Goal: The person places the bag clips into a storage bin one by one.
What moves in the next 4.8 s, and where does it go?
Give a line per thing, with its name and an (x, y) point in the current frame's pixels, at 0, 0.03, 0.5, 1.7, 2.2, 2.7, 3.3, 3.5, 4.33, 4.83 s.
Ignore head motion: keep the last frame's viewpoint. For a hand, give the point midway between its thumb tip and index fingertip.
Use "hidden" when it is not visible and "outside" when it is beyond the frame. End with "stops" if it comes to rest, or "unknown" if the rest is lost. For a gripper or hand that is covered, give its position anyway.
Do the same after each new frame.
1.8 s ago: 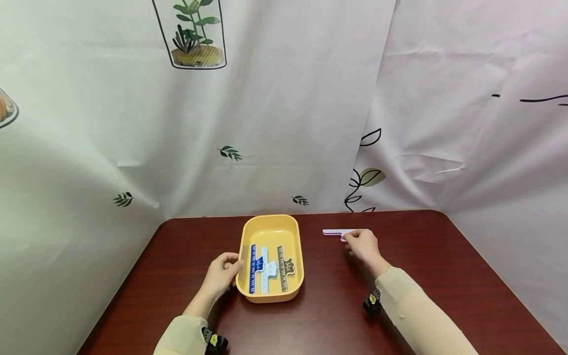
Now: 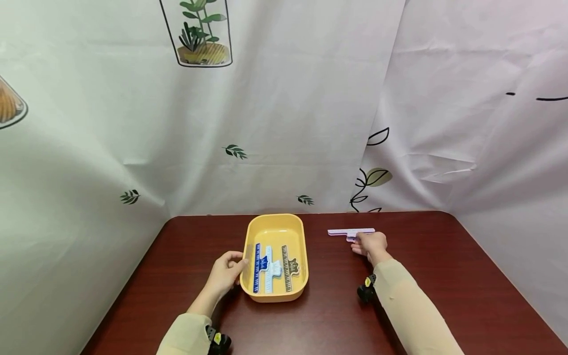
light purple bag clip: (351, 233) (351, 233) (350, 231) (336, 223) (326, 222) (317, 223) (304, 230) (301, 233) (288, 248) (286, 255)
right hand: (357, 239) (357, 239) (357, 238) (344, 221) (334, 218) (323, 219) (308, 225) (304, 226) (285, 240) (282, 249)

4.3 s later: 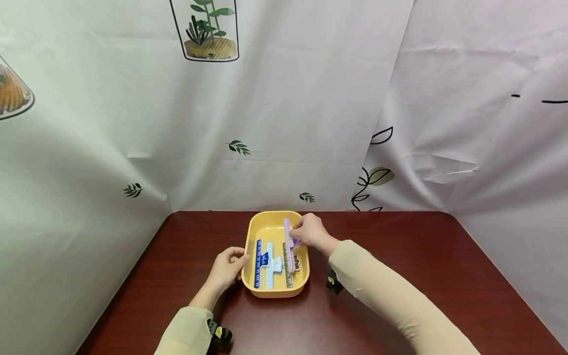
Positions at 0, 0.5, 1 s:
light purple bag clip: (289, 245) (287, 252) (286, 261)

